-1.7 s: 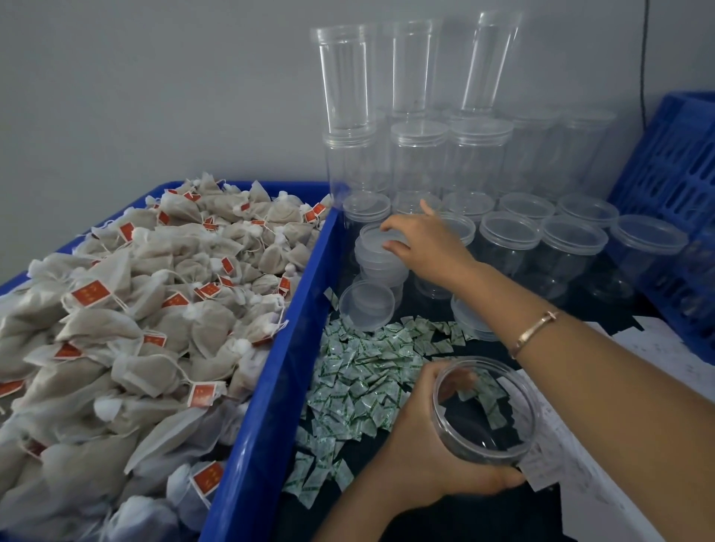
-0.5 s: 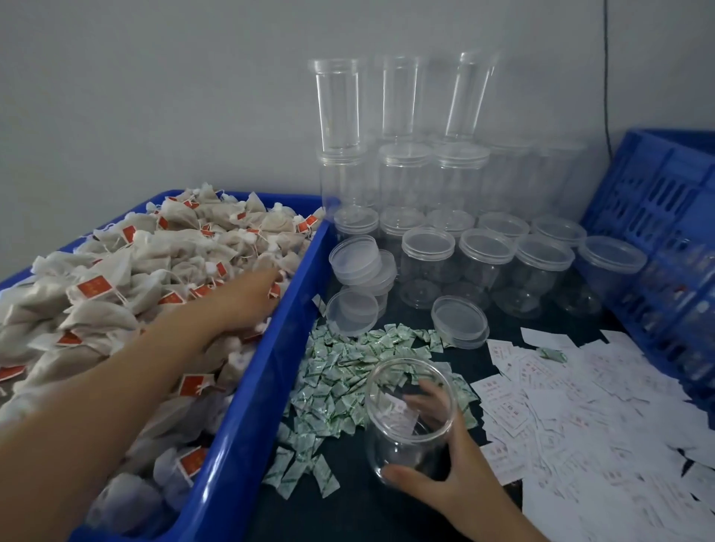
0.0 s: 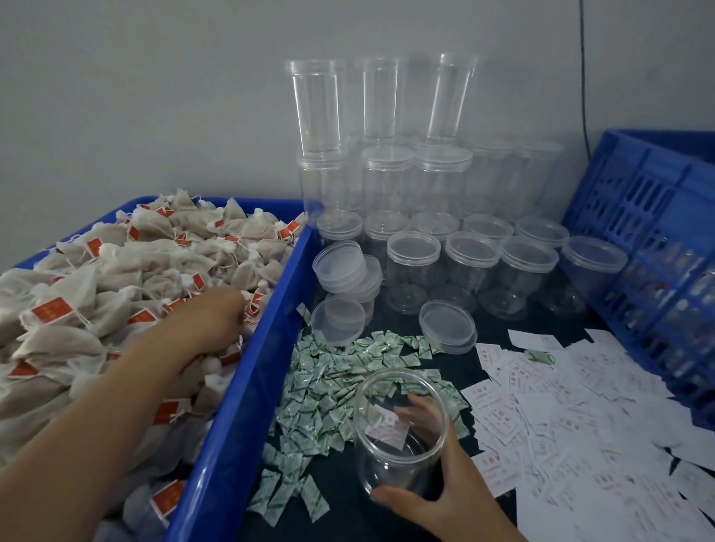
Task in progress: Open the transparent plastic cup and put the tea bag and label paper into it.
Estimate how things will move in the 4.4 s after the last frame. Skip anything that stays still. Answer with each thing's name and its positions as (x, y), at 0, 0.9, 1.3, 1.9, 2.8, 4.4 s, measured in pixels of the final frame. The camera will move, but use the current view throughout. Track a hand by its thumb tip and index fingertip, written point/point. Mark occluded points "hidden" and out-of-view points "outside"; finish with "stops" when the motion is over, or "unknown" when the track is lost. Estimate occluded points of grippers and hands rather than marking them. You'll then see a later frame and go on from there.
white tea bag with red tag: hidden (399, 397) (399, 407) (394, 427) (394, 427) (385, 428)
white tea bag with red tag: hidden hidden hidden hidden (381, 325) (405, 455)
left hand: (242, 329)/(232, 332) (396, 381)/(411, 364) (416, 391)/(415, 377) (228, 339)/(229, 345) (383, 316)/(377, 306) (309, 203)/(308, 198)

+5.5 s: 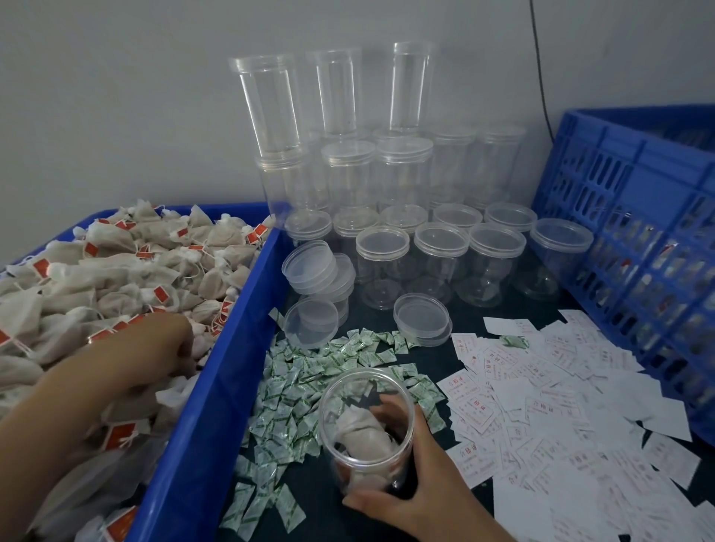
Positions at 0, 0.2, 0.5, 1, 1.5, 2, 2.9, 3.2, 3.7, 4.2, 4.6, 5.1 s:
clear plastic cup: (368, 435) (367, 434) (368, 435) (366, 434) (366, 434) (366, 436) (370, 428) (373, 427) (363, 433) (380, 427) (384, 429) (392, 433)
white tea bag with red tag: hidden (189, 343) (219, 287) (355, 418) (356, 418) (356, 419) hidden hidden hidden hidden hidden hidden
white tea bag with red tag: hidden hidden hidden hidden hidden (211, 298) (369, 428) (373, 425) (360, 427) (376, 431) (378, 433) (385, 440)
small green sachet: hidden hidden hidden hidden hidden hidden hidden hidden (381, 325) (373, 396) (374, 399) (379, 406)
left hand: (192, 365)/(181, 368) (202, 322)/(185, 330) (235, 257)/(230, 269) (283, 296)/(282, 301) (211, 354)/(222, 361) (202, 267)/(206, 279) (429, 466)/(394, 361) (435, 443)/(396, 360) (421, 455)/(356, 353) (440, 467)/(378, 361) (441, 472)/(383, 361) (453, 479)/(393, 369)
right hand: (340, 507)/(371, 391) (341, 506)/(372, 390) (339, 507)/(371, 388) (340, 503)/(372, 388) (341, 507)/(373, 388) (341, 503)/(374, 383) (415, 405)/(386, 371) (363, 390)/(352, 353) (381, 327)/(374, 333) (455, 398)/(448, 368) (456, 418)/(467, 408) (450, 378)/(458, 373)

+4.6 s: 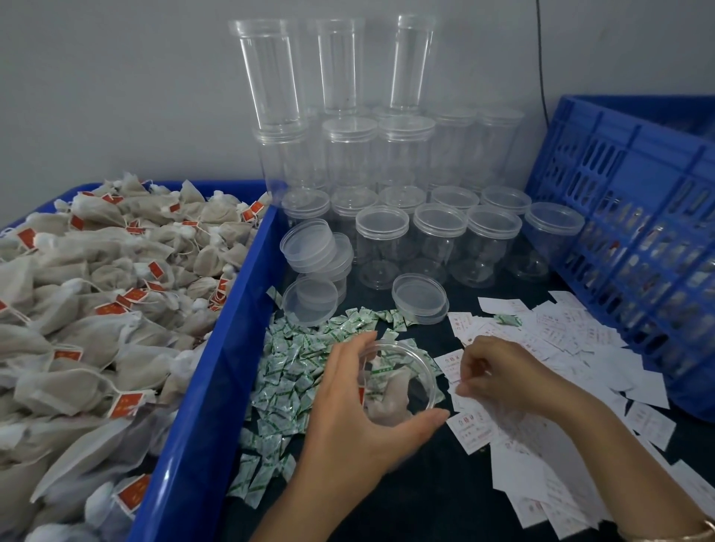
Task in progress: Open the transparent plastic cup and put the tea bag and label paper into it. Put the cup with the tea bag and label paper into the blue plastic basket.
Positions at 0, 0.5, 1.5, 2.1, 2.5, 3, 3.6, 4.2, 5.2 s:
clear plastic cup: (395, 394) (403, 397) (415, 404) outside outside outside hidden hidden hidden
white tea bag with red tag: (390, 398) (397, 404) (406, 404) outside outside outside hidden hidden hidden
small green sachet: (385, 367) (391, 373) (410, 367) outside outside hidden hidden hidden hidden
white printed label paper: hidden (461, 352) (427, 409) outside outside outside hidden hidden hidden
left hand: (453, 431)/(392, 331) (465, 437)/(403, 338) (459, 466)/(410, 348) outside outside outside outside outside (395, 183)/(379, 164)
right hand: (453, 391)/(464, 381) (447, 353)/(455, 348) (396, 408)/(406, 355) outside/(678, 128) outside outside outside outside/(714, 119) (380, 141)/(407, 113)

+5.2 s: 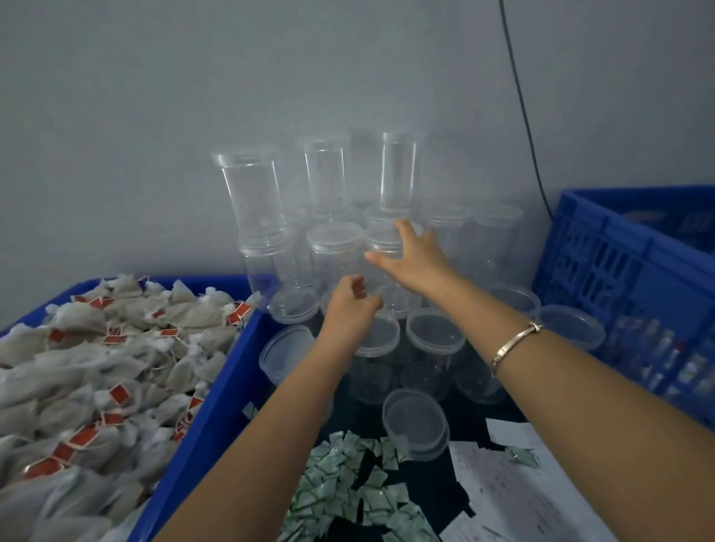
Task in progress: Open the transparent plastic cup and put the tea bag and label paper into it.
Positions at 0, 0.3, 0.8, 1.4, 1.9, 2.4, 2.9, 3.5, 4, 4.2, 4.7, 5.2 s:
clear plastic cup: (394, 266) (388, 287) (400, 458) outside outside outside outside outside outside outside outside outside
clear round plastic lid: (392, 234) (385, 251) (396, 441) outside outside outside outside outside outside outside outside outside
left hand: (379, 297)/(364, 274) (404, 314)/(374, 273) (455, 504)/(392, 401) outside/(381, 534) outside outside/(384, 540) outside outside/(386, 538) outside outside outside/(379, 519) outside/(381, 519)
right hand: (363, 252)/(395, 219) (361, 277)/(388, 230) (348, 497)/(393, 390) outside outside outside/(353, 538) outside outside outside outside outside outside/(319, 519)

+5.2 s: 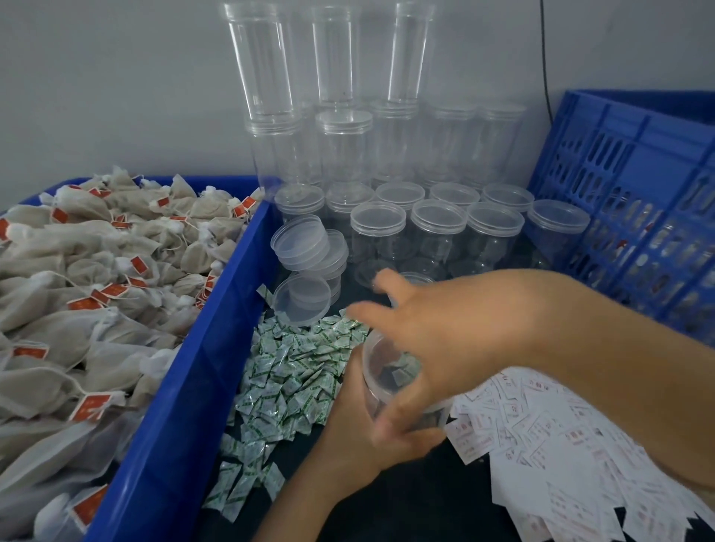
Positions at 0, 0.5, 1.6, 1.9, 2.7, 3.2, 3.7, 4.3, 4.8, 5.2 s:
clear plastic cup: (404, 391) (406, 391) (407, 391) (402, 391) (376, 385) (375, 384) (382, 386) (371, 400) (371, 406) (372, 407)
clear round plastic lid: (407, 368) (407, 367) (407, 366) (404, 368) (377, 234) (293, 235) (267, 235) hidden hidden hidden
left hand: (436, 433)/(400, 343) (439, 432)/(399, 338) (438, 437)/(404, 348) (438, 435)/(397, 339) (412, 445)/(369, 344) (408, 455)/(370, 351) (439, 413)/(405, 331) (357, 369)/(328, 309) (178, 278)/(184, 260) (195, 291)/(192, 300)
right hand: (388, 448)/(352, 333) (385, 425)/(391, 341) (349, 398)/(355, 314) (417, 464)/(334, 338) (373, 235)/(402, 238) (293, 235)/(291, 223) (315, 236)/(316, 234) (338, 480)/(372, 357) (340, 487)/(377, 361) (340, 487)/(381, 359)

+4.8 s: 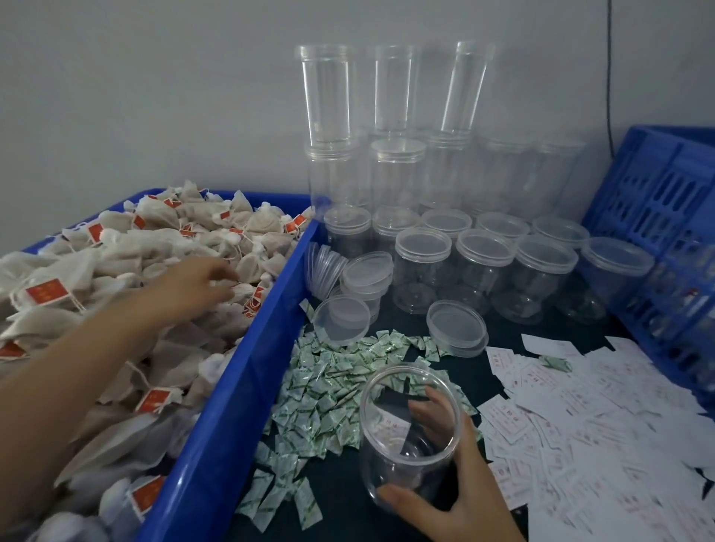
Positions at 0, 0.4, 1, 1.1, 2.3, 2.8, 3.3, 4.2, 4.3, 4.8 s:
white tea bag with red tag: hidden hidden (413, 396) (400, 424) (404, 439) (401, 430) (402, 430) hidden hidden hidden
white tea bag with red tag: hidden hidden hidden hidden (439, 383) (415, 460) (417, 460) (413, 470) stops
white tea bag with red tag: hidden hidden hidden hidden hidden hidden hidden (425, 426) (412, 437) (411, 439)
left hand: (234, 287)/(240, 271) (246, 300)/(243, 308) (434, 362)/(432, 328) (374, 318)/(377, 294) (442, 368)/(451, 347) (224, 351)/(242, 324) (210, 328)/(216, 321) (431, 364)/(417, 330) (354, 310)/(360, 299) (239, 306)/(239, 312)
right hand: (371, 515)/(417, 390) (372, 515)/(420, 388) (369, 501)/(414, 384) (371, 506)/(413, 390) (373, 499)/(420, 379) (375, 511)/(424, 386) (377, 509)/(423, 385) stops

